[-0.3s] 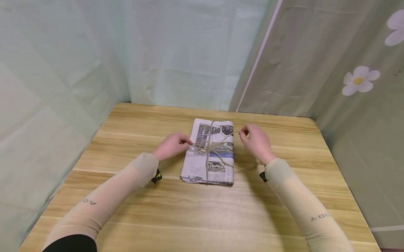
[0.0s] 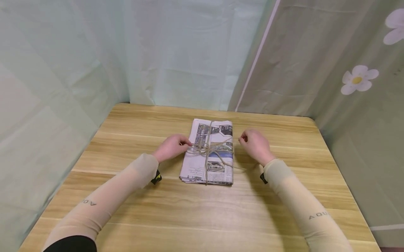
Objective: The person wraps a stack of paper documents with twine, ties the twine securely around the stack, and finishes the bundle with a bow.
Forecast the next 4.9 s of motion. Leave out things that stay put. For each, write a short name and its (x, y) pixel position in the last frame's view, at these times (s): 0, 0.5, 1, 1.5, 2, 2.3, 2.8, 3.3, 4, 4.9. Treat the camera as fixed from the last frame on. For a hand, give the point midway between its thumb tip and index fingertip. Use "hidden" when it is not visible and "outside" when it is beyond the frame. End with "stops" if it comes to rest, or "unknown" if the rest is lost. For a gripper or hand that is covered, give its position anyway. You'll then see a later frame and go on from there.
left hand: (183, 147) (185, 147) (189, 149) (192, 150) (196, 152) (197, 153) (196, 150) (194, 148) (193, 146) (195, 142)
right hand: (235, 137) (212, 151) (207, 147) (202, 147) (200, 146) (201, 147) (204, 147) (202, 148) (201, 146) (203, 140)

